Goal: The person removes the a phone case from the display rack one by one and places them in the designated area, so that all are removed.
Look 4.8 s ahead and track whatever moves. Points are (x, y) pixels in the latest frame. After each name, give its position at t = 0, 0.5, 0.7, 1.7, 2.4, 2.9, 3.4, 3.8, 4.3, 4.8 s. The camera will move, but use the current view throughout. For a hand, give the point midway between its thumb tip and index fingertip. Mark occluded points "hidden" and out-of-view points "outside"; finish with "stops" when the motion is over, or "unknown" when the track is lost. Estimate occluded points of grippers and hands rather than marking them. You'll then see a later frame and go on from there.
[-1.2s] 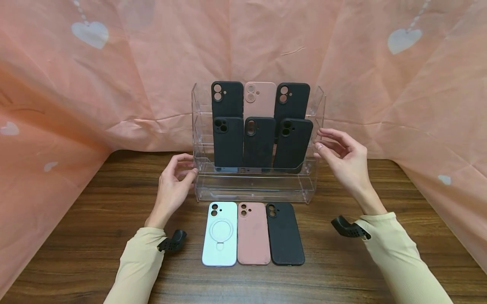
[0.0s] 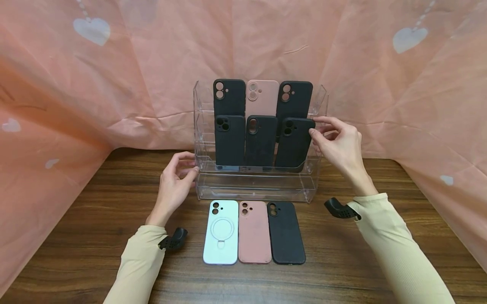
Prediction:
black phone case: (294, 143) (295, 146) (295, 147) (309, 135) (315, 151) (321, 171) (325, 196) (325, 211) (326, 222) (324, 229)
right hand: (316, 124) (317, 131) (317, 135) (337, 125) (345, 135) (349, 151) (347, 174) (345, 186) (342, 197) (337, 202)

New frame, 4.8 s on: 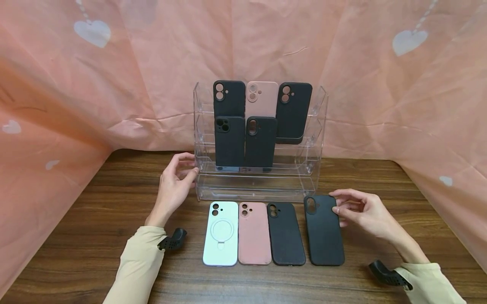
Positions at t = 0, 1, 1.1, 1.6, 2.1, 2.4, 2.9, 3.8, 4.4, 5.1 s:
right hand: (337, 203) (327, 211) (326, 211) (324, 211) (326, 209) (331, 203) (336, 185) (331, 161) (323, 152) (308, 142)

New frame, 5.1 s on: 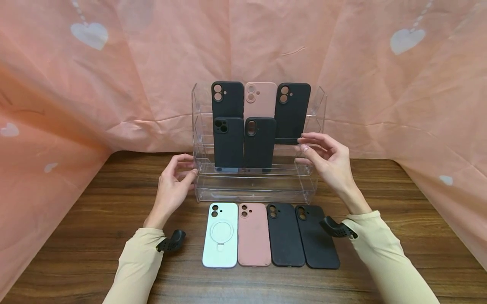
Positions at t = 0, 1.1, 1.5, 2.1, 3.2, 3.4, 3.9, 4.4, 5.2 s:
black phone case: (259, 143) (259, 143) (259, 143) (260, 143) (263, 144) (268, 140) (281, 138) (293, 146) (316, 159)
right hand: (307, 143) (288, 137) (284, 137) (281, 135) (284, 130) (290, 126) (307, 123) (321, 132) (343, 143)

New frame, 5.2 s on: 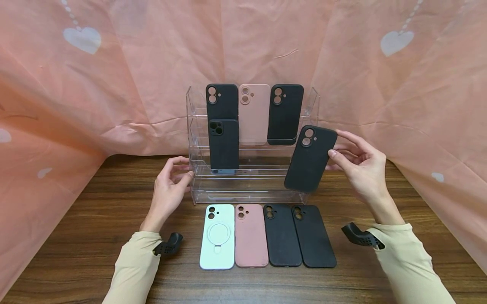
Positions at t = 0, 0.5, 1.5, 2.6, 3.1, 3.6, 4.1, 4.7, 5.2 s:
black phone case: (310, 159) (321, 169) (340, 197) (349, 229) (346, 235) (346, 238) (345, 238) stops
right hand: (336, 143) (347, 152) (361, 178) (363, 204) (356, 209) (354, 213) (351, 215) (355, 194) (345, 171)

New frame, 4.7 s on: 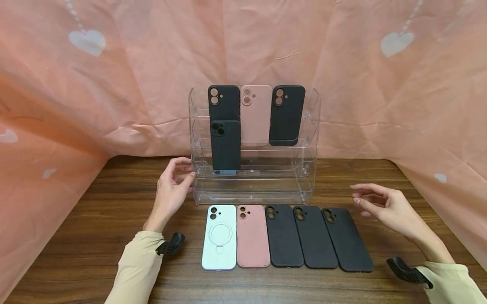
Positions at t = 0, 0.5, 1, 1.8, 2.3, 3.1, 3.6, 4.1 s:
right hand: (357, 195) (347, 172) (328, 161) (296, 149) (273, 145) (254, 143) (247, 141) (245, 138)

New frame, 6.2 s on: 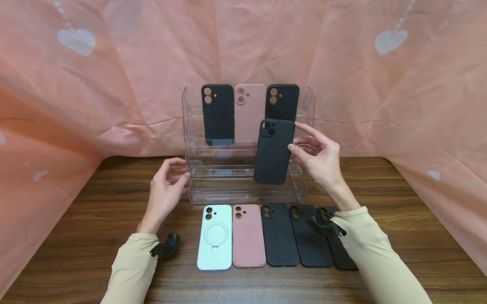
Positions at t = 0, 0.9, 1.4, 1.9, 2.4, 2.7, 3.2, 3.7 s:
black phone case with square camera cutout: (274, 152) (292, 162) (304, 167) (319, 173) (330, 180) (339, 185) (355, 193) (368, 206)
right hand: (296, 136) (314, 145) (327, 151) (343, 156) (354, 162) (363, 166) (375, 176) (386, 187)

